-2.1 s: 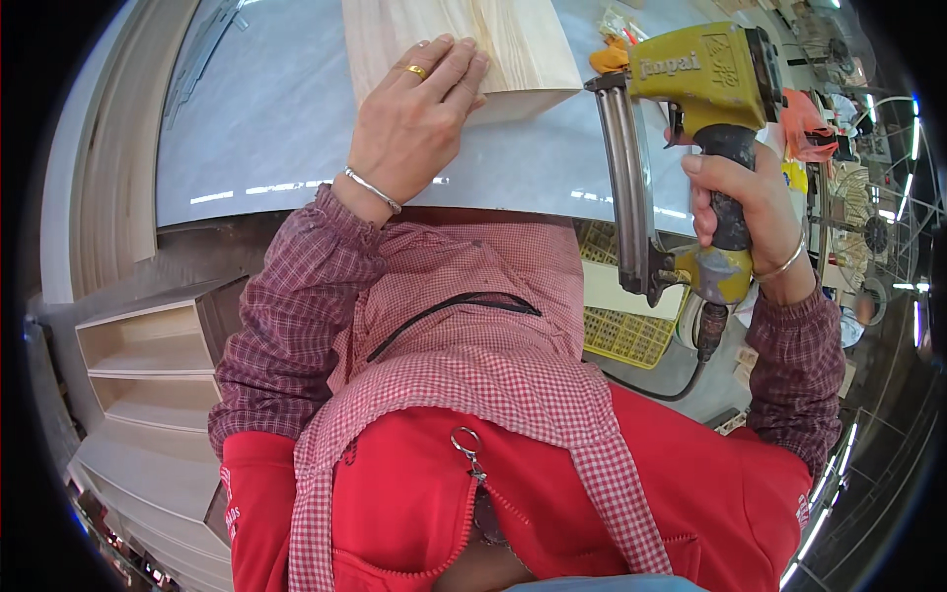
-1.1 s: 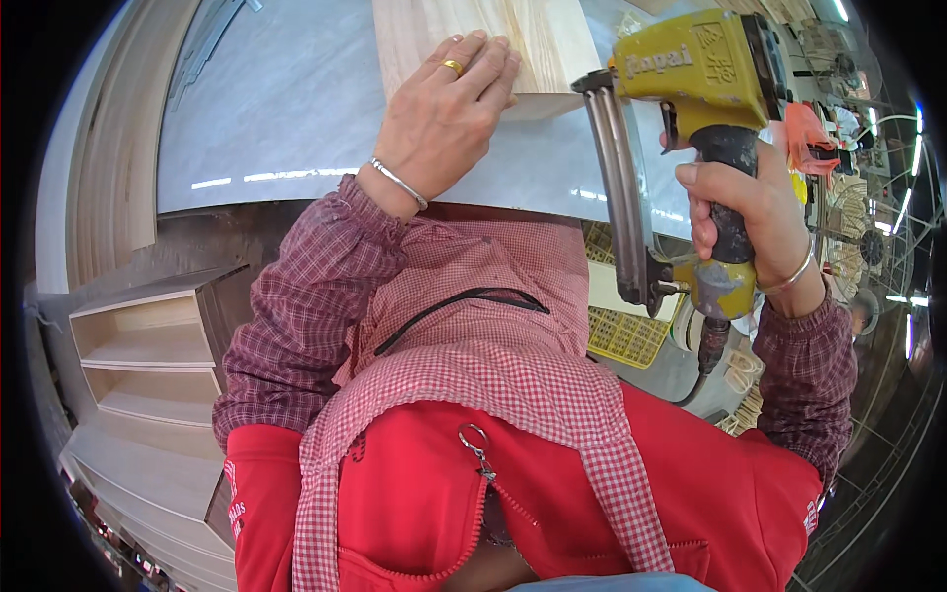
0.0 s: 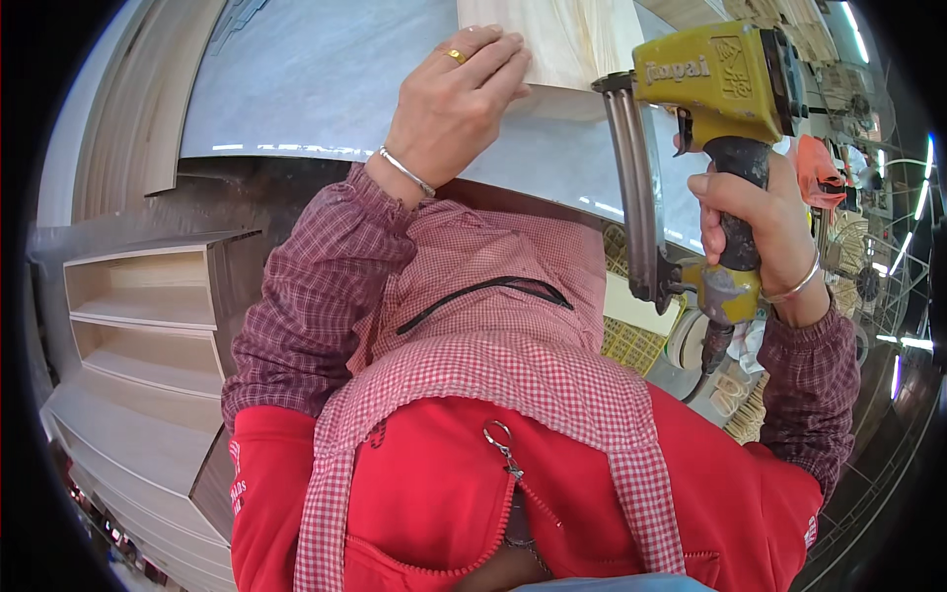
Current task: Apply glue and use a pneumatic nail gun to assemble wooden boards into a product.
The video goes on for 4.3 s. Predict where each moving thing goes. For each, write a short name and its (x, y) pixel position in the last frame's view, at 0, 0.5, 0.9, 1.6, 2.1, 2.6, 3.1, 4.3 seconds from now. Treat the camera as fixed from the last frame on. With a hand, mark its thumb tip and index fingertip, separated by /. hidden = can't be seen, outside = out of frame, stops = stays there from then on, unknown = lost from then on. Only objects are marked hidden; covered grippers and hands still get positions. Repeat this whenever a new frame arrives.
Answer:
yellow pneumatic nail gun: (707, 151) (700, 147) (696, 144) (702, 135) (704, 133) (692, 144) (767, 207) (749, 234)
long light wooden board: (550, 37) (569, 29) (573, 33) (593, 17) (604, 12) (603, 10) (542, 13) outside
left hand: (516, 75)/(529, 49) (541, 80)/(555, 57) (522, 82)/(540, 53) (492, 84)/(553, 55) (488, 86)/(563, 54) (497, 96)/(563, 64) (440, 101)/(470, 55) unknown

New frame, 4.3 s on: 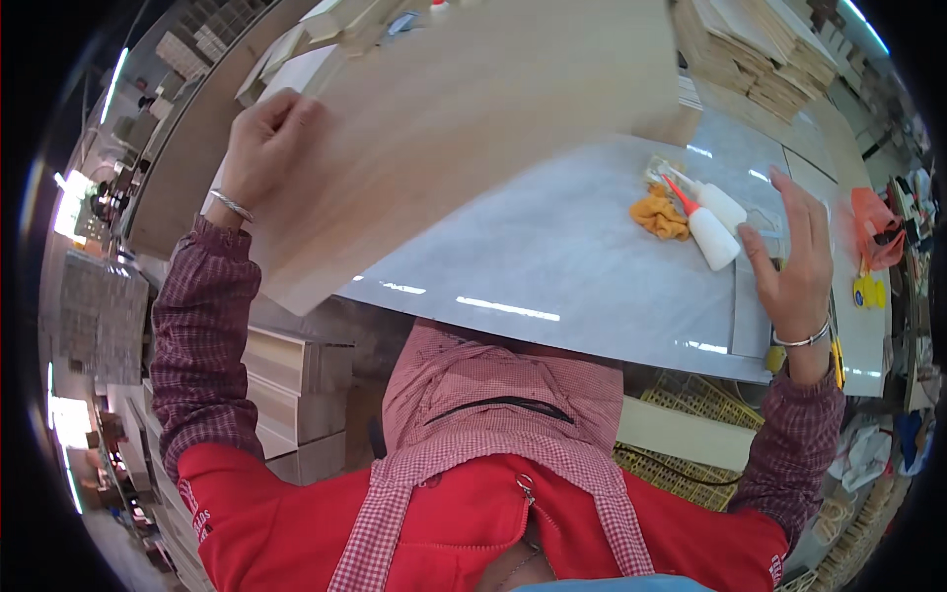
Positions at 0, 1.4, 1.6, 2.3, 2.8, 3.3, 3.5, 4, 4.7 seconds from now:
long light wooden board: (459, 118) (497, 180) (496, 178) (490, 156) (503, 180) (509, 171) (504, 161) (518, 207) (505, 211)
small wooden end panel: (642, 120) (642, 120) (642, 120) (656, 124) (696, 199) (702, 334) (687, 369) (543, 318) (517, 298)
left hand: (311, 107)/(309, 127) (470, 210)/(461, 179) (532, 177)/(524, 141) (622, 133)/(606, 115) (454, 257)/(435, 231) (459, 272)/(459, 269) (439, 238)/(445, 239) (427, 208)/(438, 206) (426, 215)/(433, 212)
right hand: (751, 228)/(773, 175) (565, 225)/(566, 243) (622, 199)/(624, 197) (695, 146)/(705, 144) (749, 237)/(747, 232) (753, 373)/(752, 369) (738, 393)/(739, 391) (615, 321)/(617, 320) (590, 285)/(586, 268)

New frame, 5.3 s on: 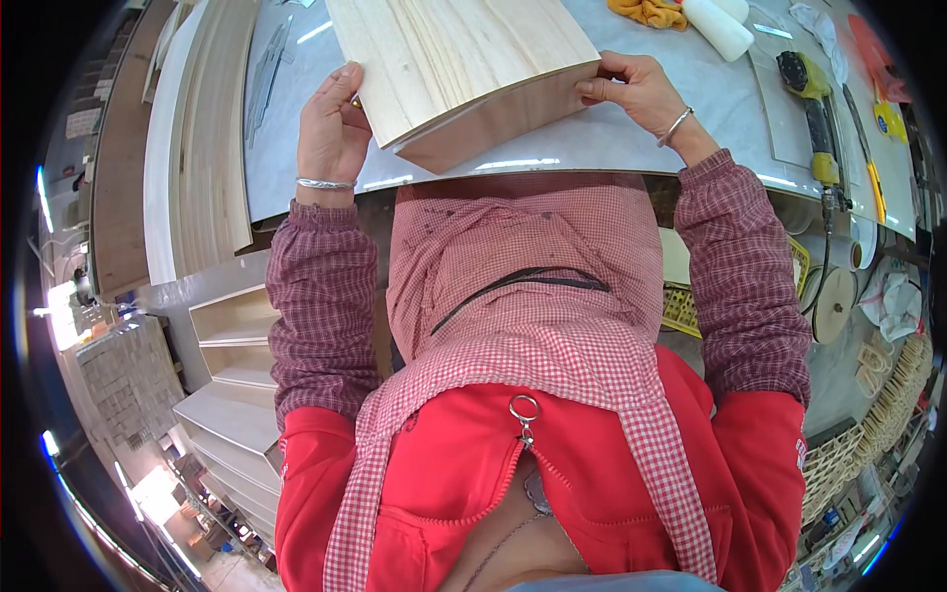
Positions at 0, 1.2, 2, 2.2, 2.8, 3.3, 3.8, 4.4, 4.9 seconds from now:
long light wooden board: (456, 44) (458, 52) (443, 40) (434, 32) (440, 25) (441, 27) (446, 38) (447, 37) (432, 27)
small wooden end panel: (493, 118) (502, 118) (514, 118) (515, 116) (523, 114) (523, 115) (521, 114) (548, 103) (553, 103)
left hand: (350, 71)/(359, 66) (419, 133)/(395, 101) (428, 144)/(400, 112) (419, 142)/(398, 111) (423, 142)/(398, 113) (420, 142)/(398, 110) (426, 137)/(411, 101) (499, 102)/(513, 69) (488, 113)/(503, 77)
right hand: (580, 89)/(570, 69) (595, 71)/(584, 50) (594, 68)/(579, 50) (591, 71)/(581, 51) (606, 76)/(604, 64) (606, 77)/(604, 63) (605, 77)/(589, 58) unknown

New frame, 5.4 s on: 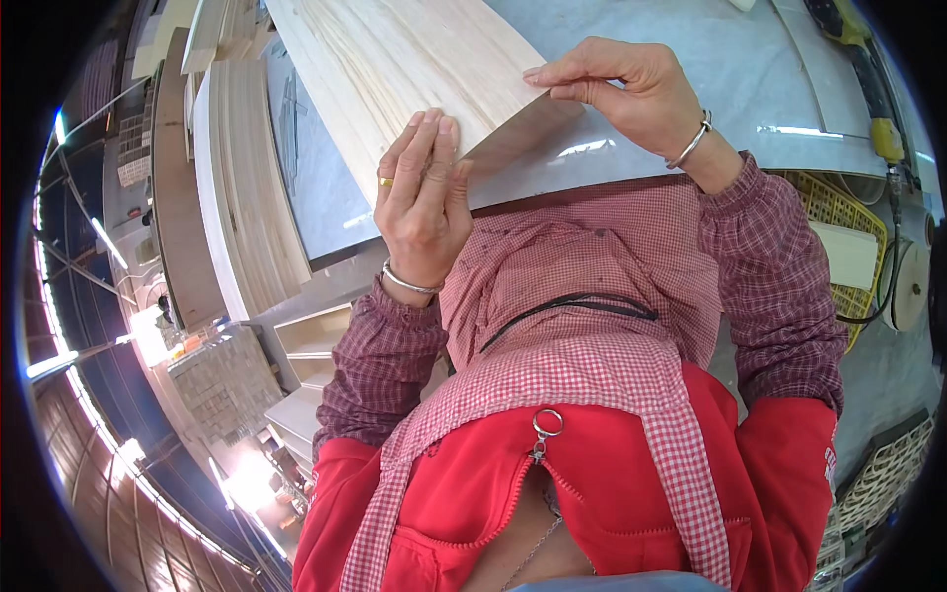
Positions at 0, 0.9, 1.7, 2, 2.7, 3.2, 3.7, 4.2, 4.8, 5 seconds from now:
yellow pneumatic nail gun: (861, 62) (850, 48) (569, 189) (571, 176) (488, 207) (457, 225) (441, 238) (426, 250) (399, 261) (406, 259)
long light wooden board: (400, 62) (429, 92) (435, 89) (437, 92) (441, 86) (450, 83) (455, 82) (456, 79) (456, 74) (449, 85)
small wooden end panel: (518, 133) (525, 128) (538, 125) (538, 126) (538, 119) (546, 118) (526, 130) (521, 132) (515, 134) (505, 145)
left hand: (463, 159)/(458, 121) (480, 143)/(474, 109) (500, 125)/(493, 93) (502, 123)/(494, 93) (506, 119)/(496, 87) (516, 112)/(505, 84) (488, 128)/(467, 95) unknown
right hand: (564, 91)/(536, 79) (858, 72)/(868, 60) (700, 145)/(728, 152) (696, 138)/(722, 144) (645, 171)/(686, 188) (623, 188)/(660, 203) unknown

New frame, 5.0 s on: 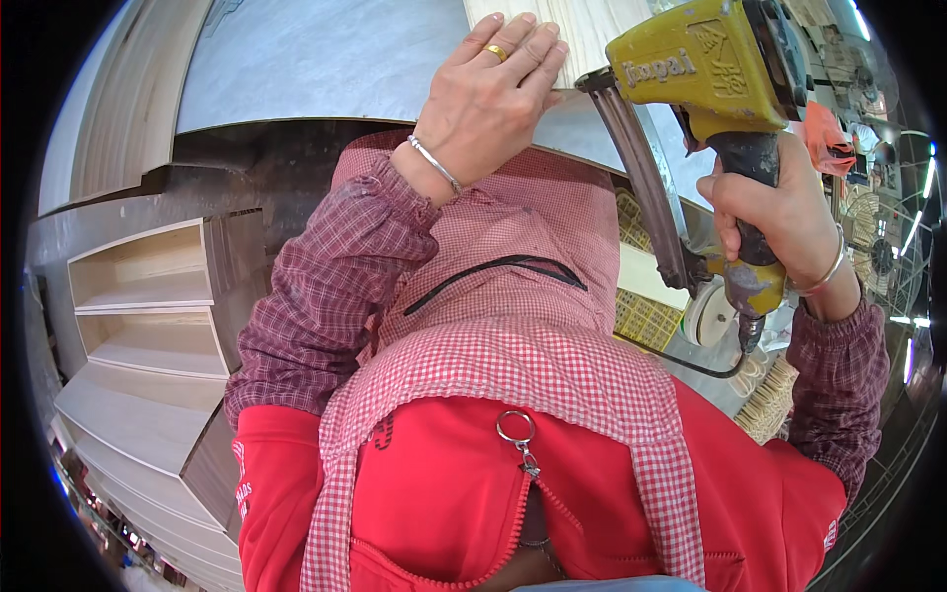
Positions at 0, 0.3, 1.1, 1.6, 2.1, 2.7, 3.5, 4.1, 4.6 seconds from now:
yellow pneumatic nail gun: (710, 148) (731, 146) (740, 145) (743, 147) (736, 134) (726, 126) (779, 171) (747, 185) (769, 200)
long light wooden board: (574, 30) (581, 27) (581, 27) (587, 14) (585, 1) outside (577, 3) outside outside
small wooden end panel: (574, 101) (576, 98) (569, 94) (561, 94) (563, 89) (561, 87) (579, 96) (623, 158) (606, 181)
left hand: (562, 99)/(577, 27) (522, 85)/(516, 49) (528, 87)/(516, 85) (530, 47)/(523, 65) (547, 43)/(533, 62) (558, 42)/(537, 60) (514, 57)/(503, 67) outside outside
right hand: (712, 187)/(718, 193) (733, 186)/(738, 196) (735, 186)/(742, 191) (740, 185)/(745, 191) (730, 182)/(737, 192) (718, 184)/(723, 192) (777, 192)/(773, 199) (744, 208)/(768, 196) (752, 155)/(786, 144)

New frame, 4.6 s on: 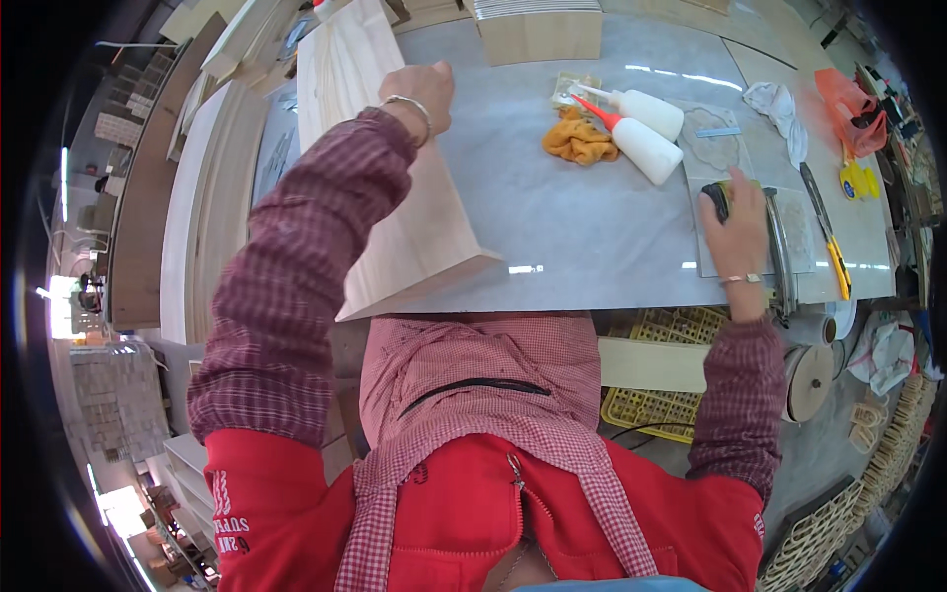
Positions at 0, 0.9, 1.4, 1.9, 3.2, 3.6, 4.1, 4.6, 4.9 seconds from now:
long light wooden board: (385, 166) (409, 174) (457, 168) (478, 182) stops
small wooden end panel: (422, 287) (412, 343) (385, 323) (386, 315) stops
white glue bottle with red nozzle: (644, 148) (666, 149) (535, 22) outside outside outside outside outside outside
left hand: (433, 102)/(422, 89) (330, 224)/(326, 210) (385, 215)/(373, 194) (397, 222)/(386, 194) stops
right hand: (703, 203)/(728, 169) (676, 145)/(688, 136) outside/(541, 7) outside outside outside outside outside outside

